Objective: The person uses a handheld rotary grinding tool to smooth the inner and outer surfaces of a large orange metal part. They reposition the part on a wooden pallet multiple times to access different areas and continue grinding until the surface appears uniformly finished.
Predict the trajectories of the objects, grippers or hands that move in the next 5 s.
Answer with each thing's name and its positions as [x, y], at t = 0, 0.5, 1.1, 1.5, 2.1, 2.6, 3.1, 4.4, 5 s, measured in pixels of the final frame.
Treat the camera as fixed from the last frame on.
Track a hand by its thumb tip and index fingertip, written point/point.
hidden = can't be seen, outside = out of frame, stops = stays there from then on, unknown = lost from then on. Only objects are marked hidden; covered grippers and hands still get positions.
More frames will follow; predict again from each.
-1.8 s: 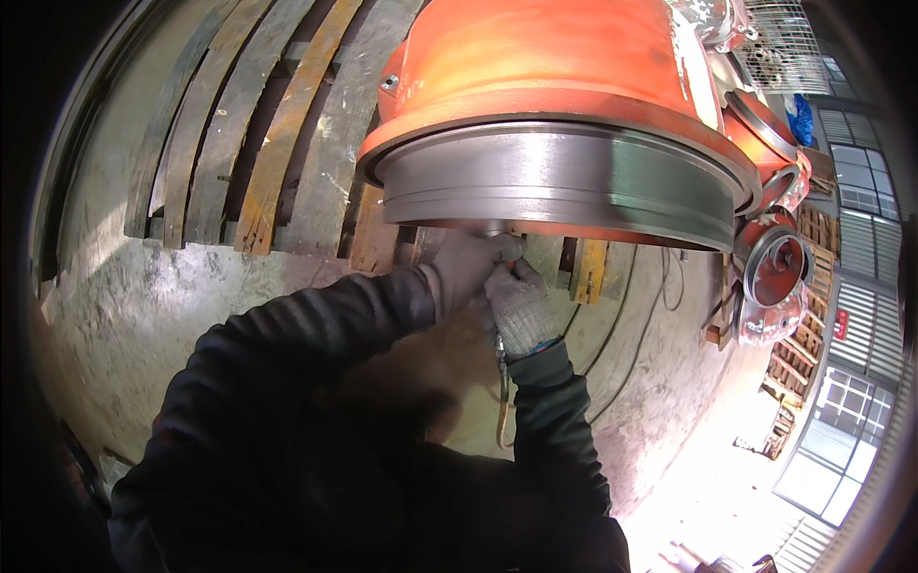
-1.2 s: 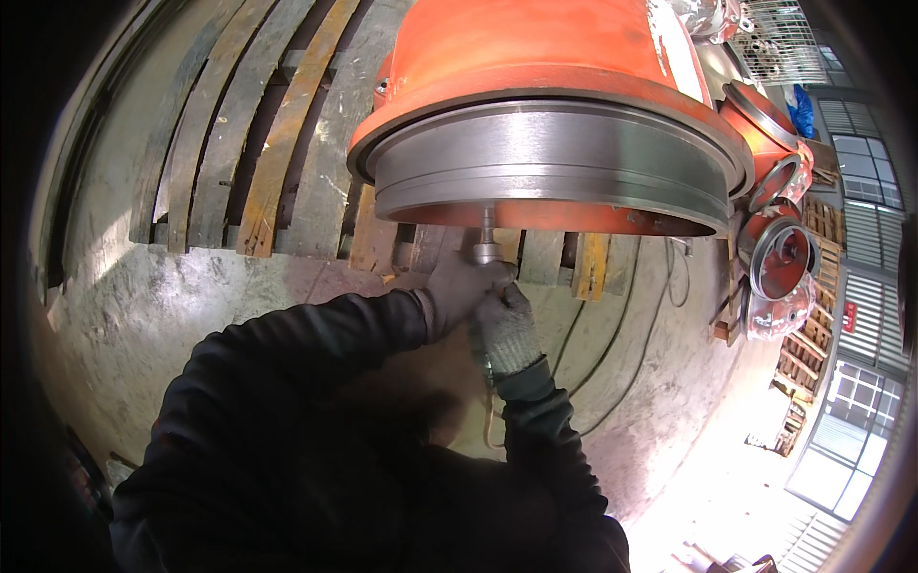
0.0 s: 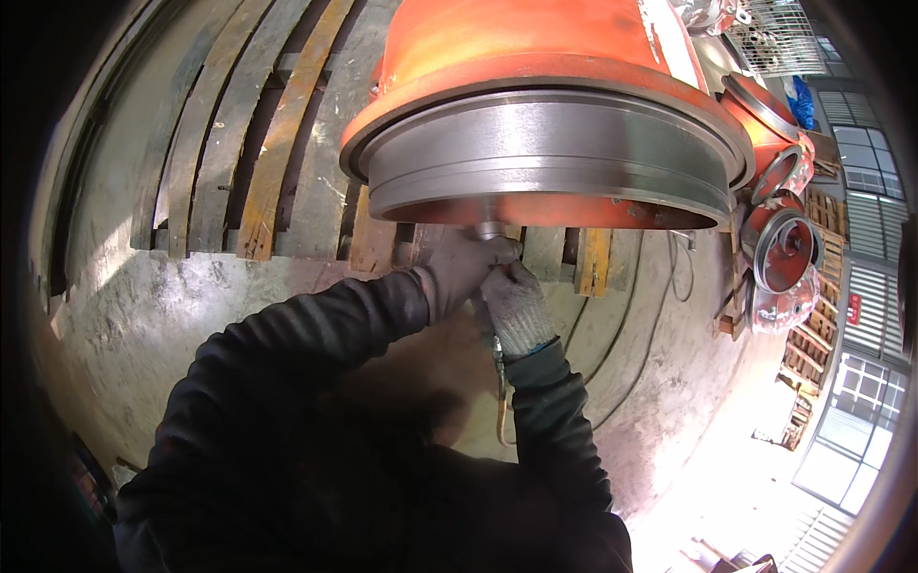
red and silver pneumatic die grinder: [489, 232] [481, 258] [482, 256] [476, 254] [470, 260] [469, 260] [465, 265] [470, 266] [484, 266]
left hand: [519, 246]/[515, 249] [506, 290]/[516, 281] [498, 294]/[509, 275] [462, 302]/[497, 273] [485, 277]/[478, 280] [476, 293]/[480, 280] [450, 308]/[484, 281] [455, 307]/[486, 283] [473, 305]/[500, 288]
right hand: [492, 261]/[482, 251] [485, 299]/[483, 302] [474, 288]/[471, 292] [473, 294]/[469, 301] [465, 295]/[463, 296] [464, 302]/[460, 296] [462, 308]/[458, 296] [465, 306]/[460, 306] [477, 304]/[475, 308]

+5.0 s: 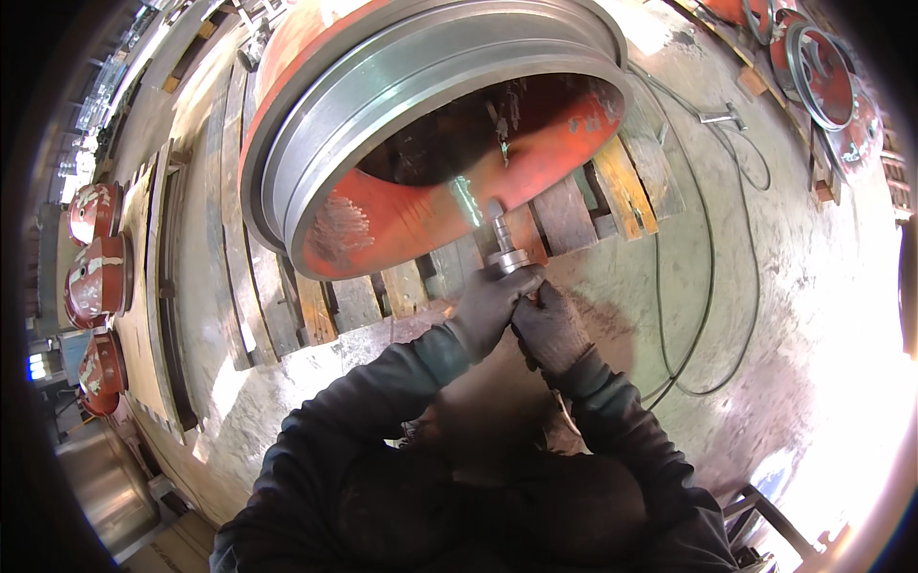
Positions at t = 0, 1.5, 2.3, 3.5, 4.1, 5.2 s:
red and silver pneumatic die grinder: [511, 262] [504, 258] [526, 247] [540, 225] [503, 262] [507, 266]
left hand: [522, 303]/[539, 275] [519, 298]/[535, 270] [547, 274]/[546, 270] [552, 255]/[562, 245] [525, 279]/[533, 270] [521, 294]/[530, 281]
right hand: [518, 301]/[519, 305] [515, 294]/[519, 305] [525, 287]/[529, 293] [537, 269]/[530, 263] [519, 305]/[510, 299] [512, 314]/[508, 310]

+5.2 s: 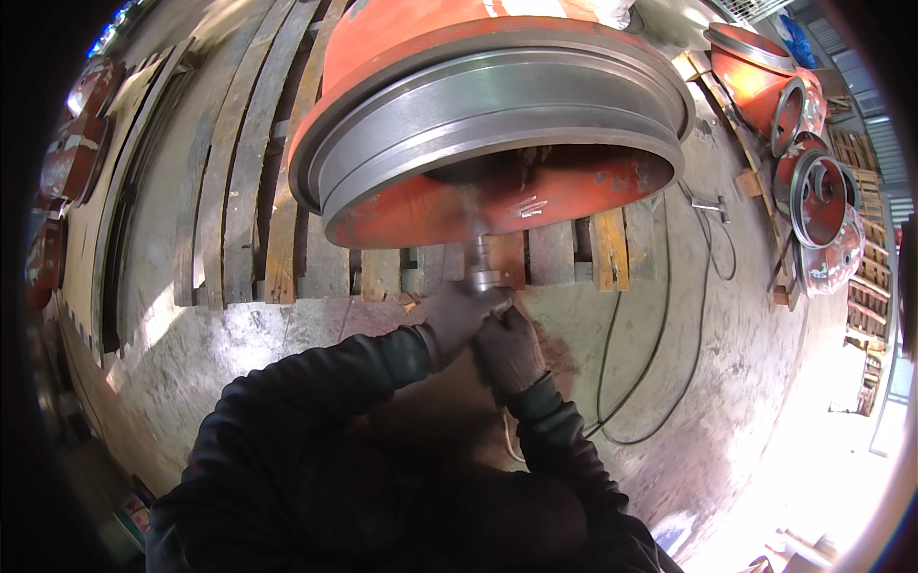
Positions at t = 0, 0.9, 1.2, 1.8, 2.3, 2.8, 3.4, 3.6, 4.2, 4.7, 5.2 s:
red and silver pneumatic die grinder: [485, 281] [479, 267] [484, 252] [484, 282] [485, 254] [485, 243] [521, 306] [550, 335] [541, 350] [541, 308] [555, 207]
left hand: [491, 311]/[502, 300] [493, 297]/[507, 281] [499, 280]/[508, 272] [504, 303]/[513, 297] [494, 289]/[509, 273] [500, 277]/[512, 258] [482, 295]/[490, 282] [465, 212]/[468, 193] [475, 189]/[472, 181] [468, 208]/[479, 184] [546, 266]/[566, 234]
right hand: [475, 327]/[472, 322] [478, 301]/[478, 309] [484, 289]/[482, 298] [489, 317]/[485, 325] [485, 295]/[484, 304] [484, 298]/[477, 292] [511, 337]/[511, 343] [536, 357]/[533, 373] [531, 375]/[531, 388] [536, 341]/[545, 346] [562, 229]/[573, 214]

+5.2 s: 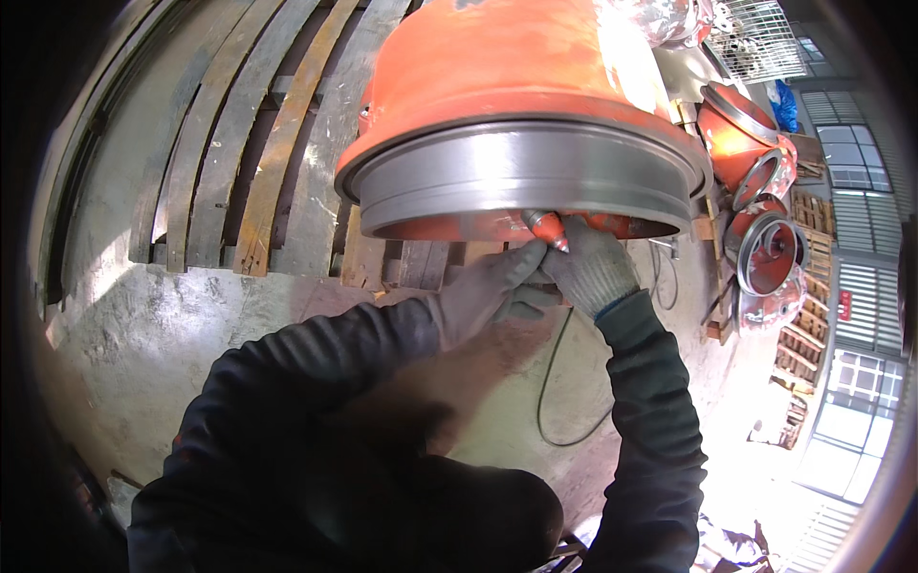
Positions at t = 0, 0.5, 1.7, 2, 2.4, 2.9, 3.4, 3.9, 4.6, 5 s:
red and silver pneumatic die grinder: [545, 226] [548, 259] hidden hidden hidden [502, 257] [493, 242] [484, 236] stops
left hand: [544, 284]/[558, 256] [545, 229]/[568, 236] [532, 265]/[543, 258] [512, 287]/[521, 276] [494, 269]/[494, 229] [501, 300]/[504, 289] [502, 251]/[511, 262] [498, 248]/[493, 247] [505, 268]/[507, 250] [502, 258]/[501, 246]
right hand: [549, 248]/[559, 235] [548, 206]/[556, 192] [543, 219]/[540, 211] [521, 224]/[520, 217] [508, 255]/[509, 245] [493, 292]/[504, 269] [492, 271]/[498, 253] [486, 274]/[492, 251] [491, 266]/[491, 258] [490, 277]/[490, 269]

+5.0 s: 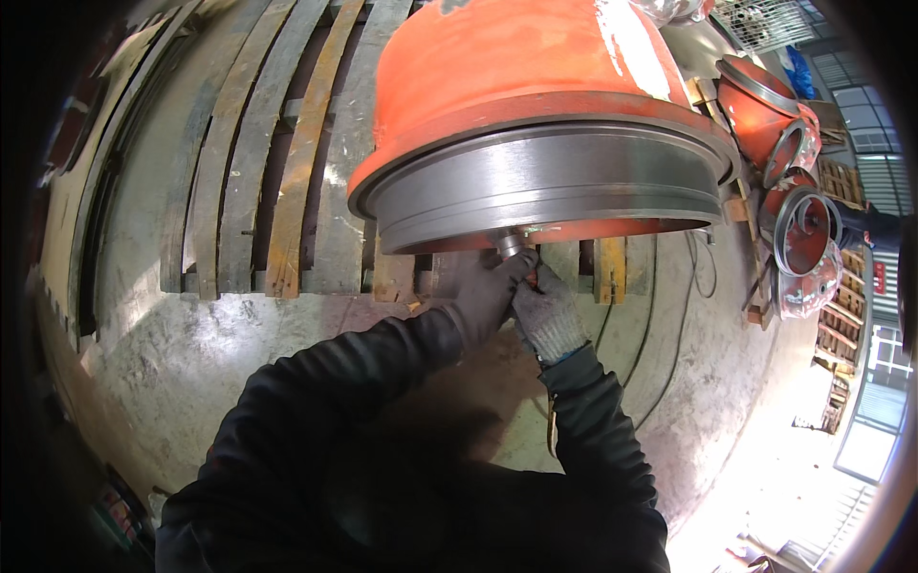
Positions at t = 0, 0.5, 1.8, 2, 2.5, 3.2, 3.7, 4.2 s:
red and silver pneumatic die grinder: [511, 246] [499, 240] [506, 257] [501, 260] [500, 263] [499, 268] stops
left hand: [533, 262]/[531, 249] [523, 258]/[530, 253] [528, 274]/[533, 274] [522, 275]/[526, 282] [520, 276]/[525, 287] [518, 287]/[517, 294] [502, 310]/[516, 294] [508, 319]/[523, 291]
right hand: [524, 281]/[523, 273] [507, 281]/[507, 257] [513, 291]/[513, 286] [509, 298]/[515, 294] [507, 301]/[512, 299] [505, 304]/[512, 301] [501, 307]/[508, 297] [500, 309]/[509, 303]

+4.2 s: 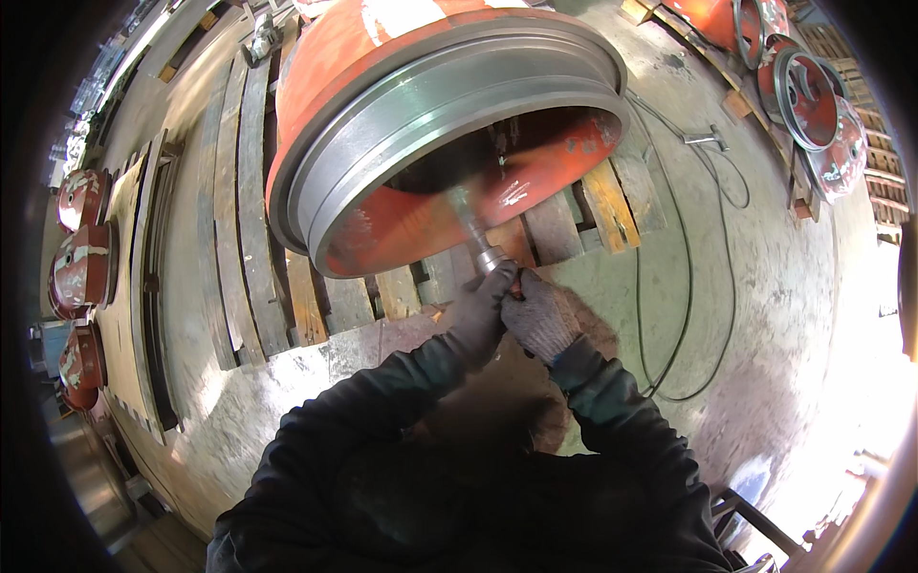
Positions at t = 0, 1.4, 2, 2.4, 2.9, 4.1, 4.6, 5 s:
red and silver pneumatic die grinder: [491, 261] [492, 272] [496, 280] [487, 283] [492, 277] [489, 272] [487, 267] [486, 263]
left hand: [519, 301]/[523, 269] [513, 283]/[522, 290] [514, 294]/[520, 288] [509, 305]/[516, 283] [501, 315]/[515, 273] [510, 311]/[513, 272] [506, 306]/[512, 266] [501, 304]/[511, 260]
right hand: [504, 293]/[515, 285] [505, 301]/[513, 296] [503, 318]/[509, 307] [494, 316]/[500, 299] [501, 305]/[503, 292] [497, 304]/[502, 278] [496, 298]/[499, 277] [495, 294]/[498, 276]

